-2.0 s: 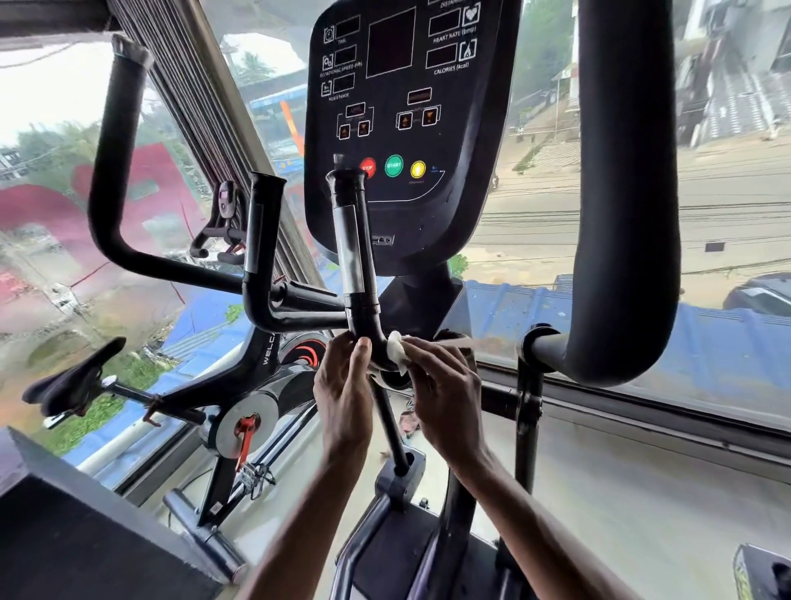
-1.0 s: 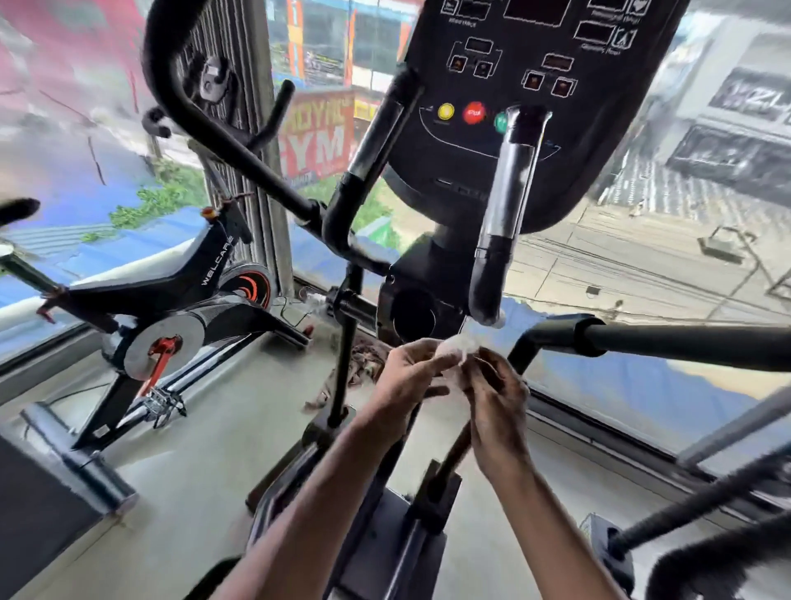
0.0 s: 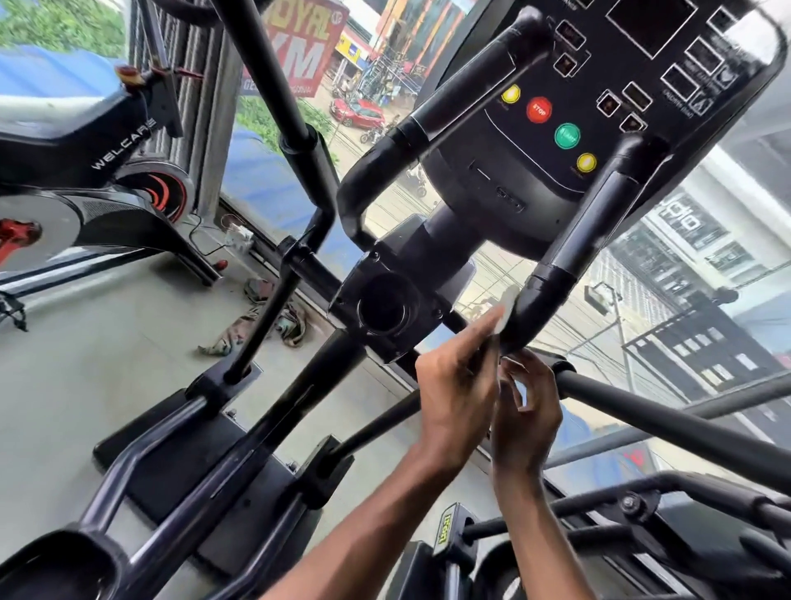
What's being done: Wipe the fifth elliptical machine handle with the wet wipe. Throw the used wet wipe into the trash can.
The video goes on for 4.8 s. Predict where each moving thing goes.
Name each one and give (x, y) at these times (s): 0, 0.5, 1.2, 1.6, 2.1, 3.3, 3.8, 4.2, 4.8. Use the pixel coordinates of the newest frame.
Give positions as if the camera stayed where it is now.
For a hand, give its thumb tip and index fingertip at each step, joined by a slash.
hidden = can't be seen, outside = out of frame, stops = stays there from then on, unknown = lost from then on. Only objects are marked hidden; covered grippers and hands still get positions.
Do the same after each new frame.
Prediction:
white wet wipe: (508, 307) (488, 331) (463, 329) (464, 327) (491, 320) (483, 323) (446, 366) (386, 445) hidden
left hand: (481, 338)/(487, 307) (465, 364)/(480, 320) (444, 349)/(464, 322) (445, 352)/(463, 316) (456, 347)/(480, 318) (476, 341)/(486, 318) (430, 376)/(453, 362) (369, 448)/(377, 444) unknown
right hand: (496, 374)/(510, 354) (496, 371)/(508, 349) (497, 372)/(508, 353) (497, 370)/(507, 352) (498, 371)/(508, 352) (497, 369)/(510, 347) (452, 379)/(458, 366) (394, 440)/(390, 435) unknown

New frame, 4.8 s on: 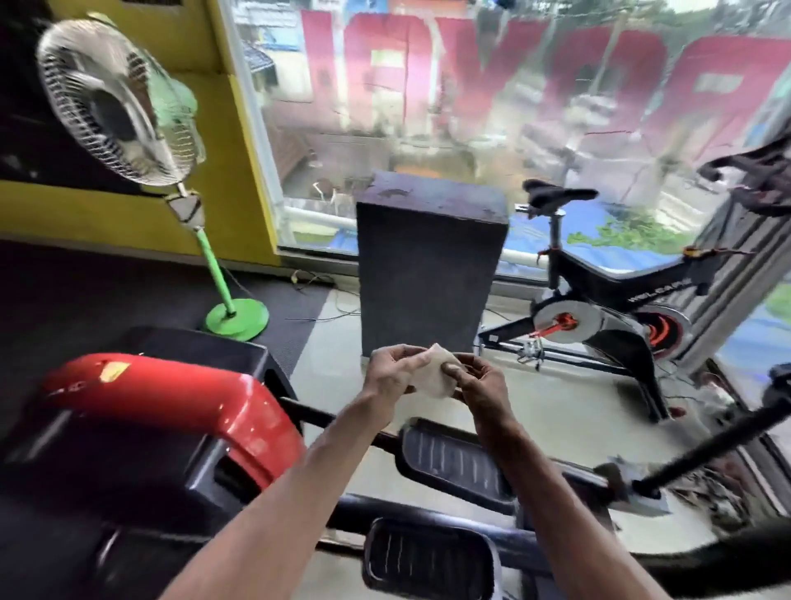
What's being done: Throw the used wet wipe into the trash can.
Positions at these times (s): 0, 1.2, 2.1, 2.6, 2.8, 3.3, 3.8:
white wet wipe: (434, 371) outside hidden hidden hidden hidden hidden
left hand: (427, 357)/(428, 356) outside unknown
right hand: (443, 370)/(441, 364) outside unknown

